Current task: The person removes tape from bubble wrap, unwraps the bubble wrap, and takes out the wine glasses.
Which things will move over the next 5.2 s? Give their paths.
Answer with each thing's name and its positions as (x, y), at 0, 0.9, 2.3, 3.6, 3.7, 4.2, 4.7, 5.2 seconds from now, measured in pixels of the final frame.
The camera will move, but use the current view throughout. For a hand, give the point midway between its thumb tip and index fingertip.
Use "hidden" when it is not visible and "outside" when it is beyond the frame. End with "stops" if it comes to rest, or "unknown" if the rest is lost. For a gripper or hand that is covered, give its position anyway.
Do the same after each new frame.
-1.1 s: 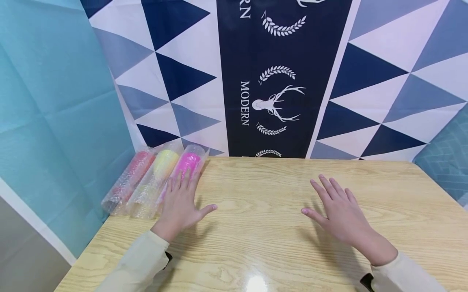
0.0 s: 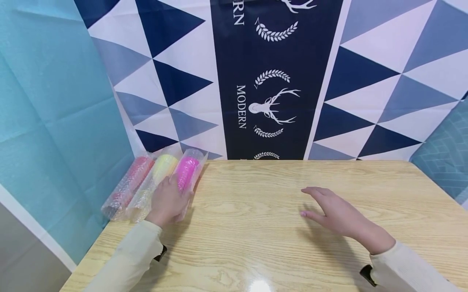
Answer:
pink plastic wine glass: (184, 177) (187, 184) (226, 193) (252, 201) (252, 200) (255, 201) (261, 202) (264, 204)
clear bubble wrap sheet: (184, 180) (187, 187) (228, 198) (253, 206) (253, 207) (256, 208) (262, 209) (268, 212)
left hand: (190, 183) (193, 192) (234, 206) (256, 212) (256, 211) (259, 208) (267, 209) (270, 211)
right hand: (309, 201) (302, 196) (283, 187) (269, 193) (270, 193) (274, 192) (271, 180) (266, 177)

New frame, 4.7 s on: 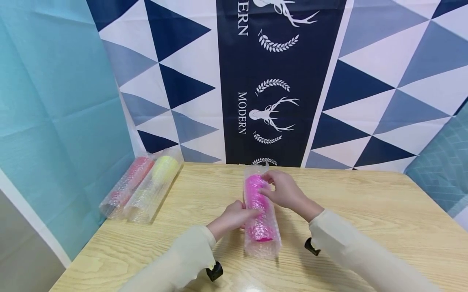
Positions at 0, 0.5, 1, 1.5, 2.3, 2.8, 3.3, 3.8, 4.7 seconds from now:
right hand: (268, 185) (264, 181) (262, 183) (261, 180) (263, 178) (264, 178) (269, 175) (273, 176) (280, 174)

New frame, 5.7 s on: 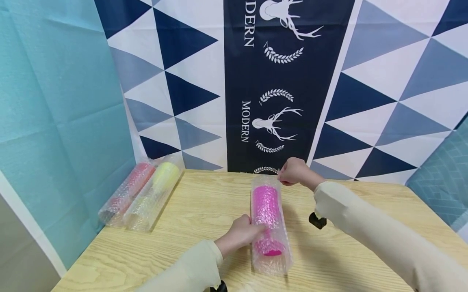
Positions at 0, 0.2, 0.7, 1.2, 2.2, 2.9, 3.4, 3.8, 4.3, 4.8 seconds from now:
pink plastic wine glass: (267, 215) (267, 215) (270, 214) (274, 214) (275, 213) (274, 214) (274, 213) (277, 213) (277, 213) (282, 212)
clear bubble wrap sheet: (269, 222) (271, 223) (281, 223) (288, 223) (289, 223) (287, 221) stops
left hand: (269, 228) (270, 228) (272, 226) (277, 227) (277, 226) (277, 226) (278, 226) (276, 226) (273, 216) (291, 225)
right hand: (289, 181) (294, 181) (319, 191) (329, 197) (300, 224) (300, 246) (309, 249) stops

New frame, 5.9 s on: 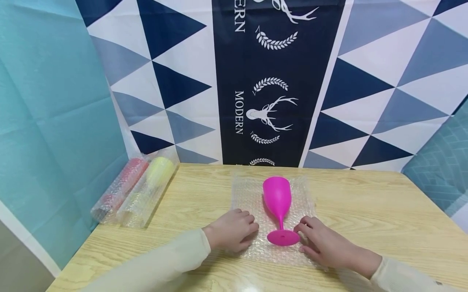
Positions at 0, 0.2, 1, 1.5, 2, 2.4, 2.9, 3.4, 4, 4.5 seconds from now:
left hand: (260, 236) (255, 237) (239, 238) (239, 239) stops
right hand: (304, 242) (304, 242) (302, 242) (301, 242) (301, 242) (301, 241) (303, 224) (303, 204) (293, 187) (280, 184)

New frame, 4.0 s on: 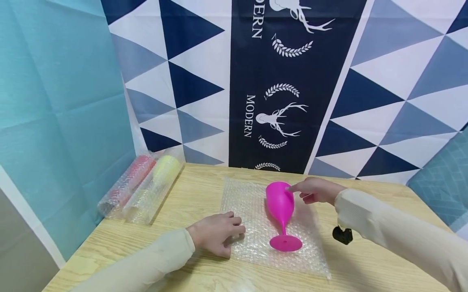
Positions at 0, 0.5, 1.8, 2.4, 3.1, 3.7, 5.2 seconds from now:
pink plastic wine glass: (282, 209) (282, 210) (275, 209) (273, 201) (287, 192) (302, 189) (351, 183)
right hand: (300, 191) (287, 188) (274, 188) (273, 178) (289, 170) (304, 165) (350, 161)

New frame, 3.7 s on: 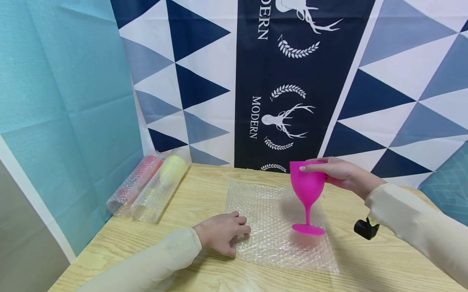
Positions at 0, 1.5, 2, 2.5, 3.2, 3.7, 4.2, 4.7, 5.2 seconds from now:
pink plastic wine glass: (308, 191) (358, 185) hidden hidden (378, 170) stops
right hand: (310, 167) (357, 164) unknown

